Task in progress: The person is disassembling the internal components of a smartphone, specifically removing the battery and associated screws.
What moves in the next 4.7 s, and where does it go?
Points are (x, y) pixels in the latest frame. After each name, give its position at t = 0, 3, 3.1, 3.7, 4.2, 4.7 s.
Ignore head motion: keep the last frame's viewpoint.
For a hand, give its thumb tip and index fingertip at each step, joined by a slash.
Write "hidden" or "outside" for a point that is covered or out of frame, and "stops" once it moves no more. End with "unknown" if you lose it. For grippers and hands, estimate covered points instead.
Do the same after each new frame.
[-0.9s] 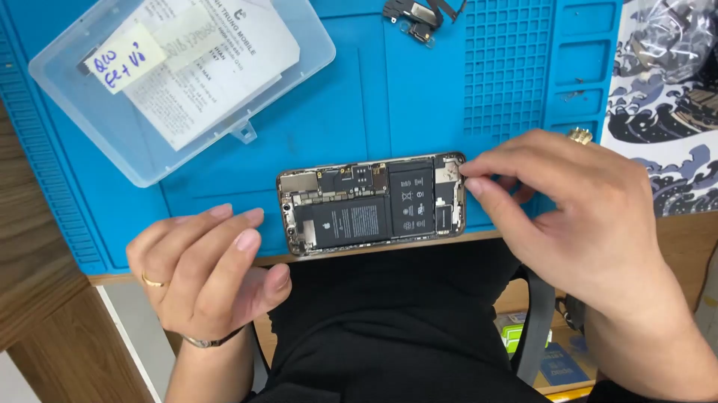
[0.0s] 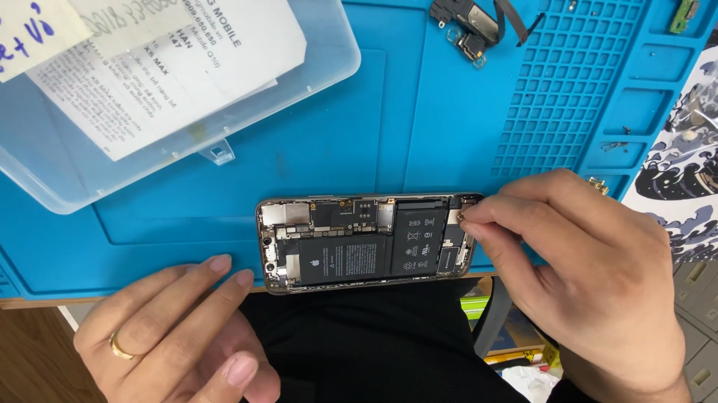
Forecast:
left hand: (270, 394)/(245, 358) (245, 331)/(222, 301) (247, 330)/(225, 294) (247, 315)/(241, 305) (249, 320)/(253, 323) (256, 330)/(260, 322)
right hand: (472, 231)/(473, 216) (650, 162)/(643, 161) (652, 161)/(647, 160) (479, 236)/(478, 218) (467, 234)/(471, 228) (470, 230)/(478, 226)

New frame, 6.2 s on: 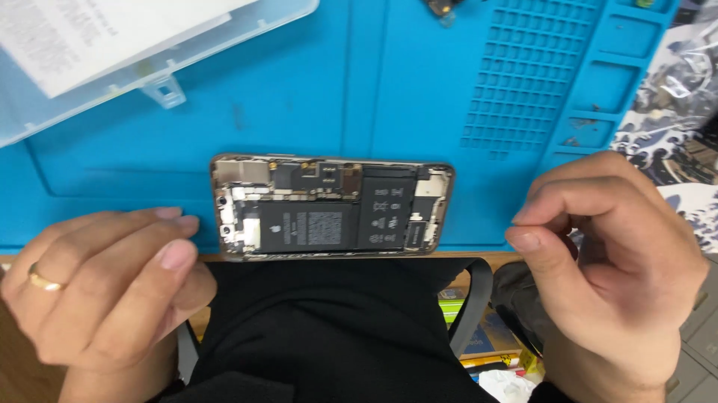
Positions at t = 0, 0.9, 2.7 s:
left hand: (178, 257)/(194, 242) (178, 248)/(199, 247) (79, 343)/(117, 280)
right hand: (513, 217)/(526, 216) (686, 147)/(662, 167) unknown

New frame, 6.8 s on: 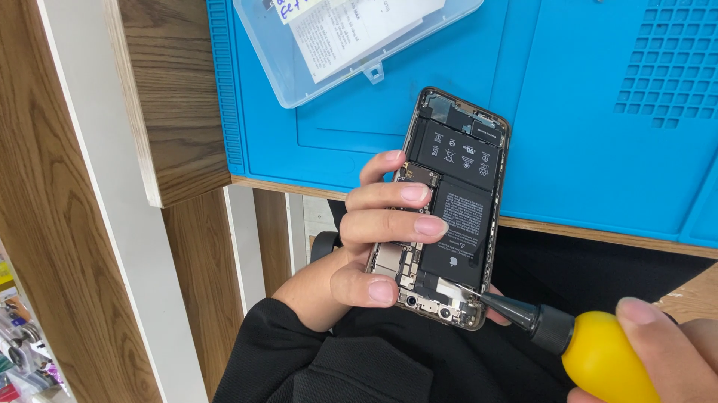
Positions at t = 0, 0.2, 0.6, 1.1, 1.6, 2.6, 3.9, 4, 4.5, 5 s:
opened smartphone with exposed battery: (442, 208) (440, 207) (441, 204) (440, 203) (435, 203) (404, 136) (408, 149) (408, 149) (408, 152) (416, 153)
yellow squeeze bottle with needle tip: (611, 358) (606, 357) (602, 354) (594, 351) (611, 354) (591, 183) (667, 219) (661, 219) (645, 223) (595, 211)
left hand: (505, 319)/(387, 286) (501, 316)/(386, 283) (457, 275)/(386, 279) (416, 267)/(387, 278) (491, 305)/(373, 269) (374, 207)/(330, 136) (379, 224)/(344, 129) (380, 222)/(343, 130) (376, 224)/(343, 134) (382, 222)/(350, 131)
right hand: (559, 298)/(592, 209) (558, 330)/(594, 239) (545, 331)/(581, 223) (527, 329)/(559, 203) (582, 375)/(612, 284) (573, 224)/(566, 131) (711, 193)/(689, 193) (706, 195)/(686, 189) (682, 200)/(668, 187) (598, 246)/(573, 154)

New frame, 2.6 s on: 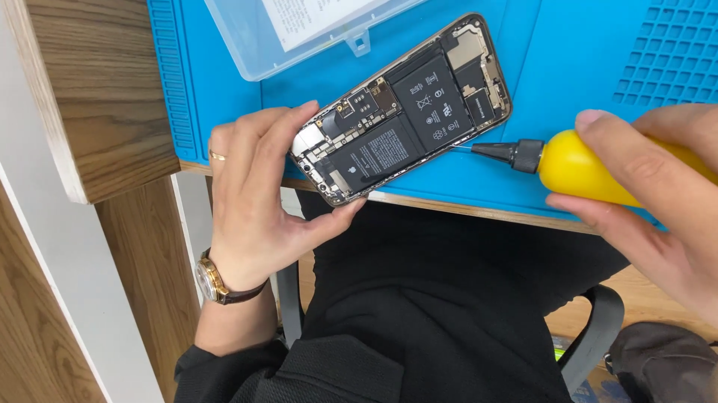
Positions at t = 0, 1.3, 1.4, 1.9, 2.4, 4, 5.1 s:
opened smartphone with exposed battery: (402, 112) (420, 131) (419, 131) (419, 134) (427, 137) (435, 151) (444, 143)
yellow squeeze bottle with needle tip: (600, 168) (645, 201) (640, 201) (633, 206) (616, 201) hidden hidden
left hand: (364, 197)/(313, 111) (376, 218)/(330, 103) (376, 216)/(329, 104) (372, 219)/(330, 109) (380, 217)/(339, 105) (406, 223)/(357, 119) (396, 227)/(350, 134)
right hand: (576, 211)/(580, 110) (689, 174)/(661, 174) (685, 176)/(659, 170) (672, 183)/(650, 168) (609, 236)/(589, 136) unknown

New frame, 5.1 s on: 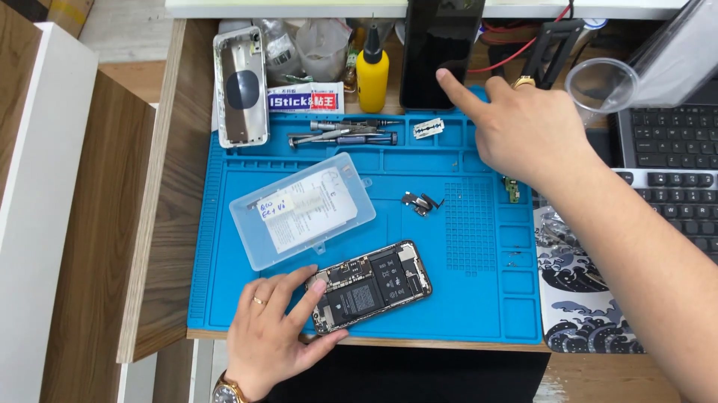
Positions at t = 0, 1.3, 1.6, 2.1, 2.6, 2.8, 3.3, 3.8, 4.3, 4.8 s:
right hand: (487, 118)/(442, 70) (485, 110)/(451, 70) (477, 107)/(440, 63) (469, 108)/(456, 64) (472, 112)/(451, 78) (475, 114)/(452, 79) (467, 123)/(437, 93) (481, 111)/(451, 72) (486, 97)/(459, 32) (496, 60)/(491, 11)

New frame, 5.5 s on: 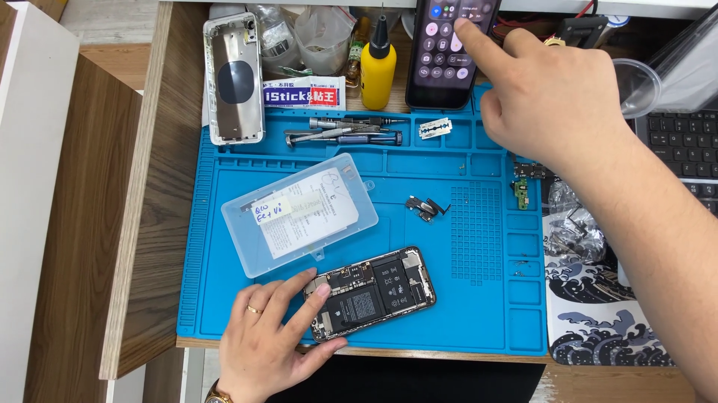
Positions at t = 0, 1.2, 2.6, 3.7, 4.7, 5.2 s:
left hand: (347, 343)/(324, 286) (347, 344)/(324, 287) (349, 346)/(326, 288) (348, 344)/(328, 286) (358, 343)/(336, 282) (360, 342)/(340, 285)
right hand: (496, 82)/(468, 19) (498, 101)/(467, 54) (509, 122)/(465, 84) (480, 140)/(428, 106) (488, 124)/(471, 86) (482, 132)/(472, 76)

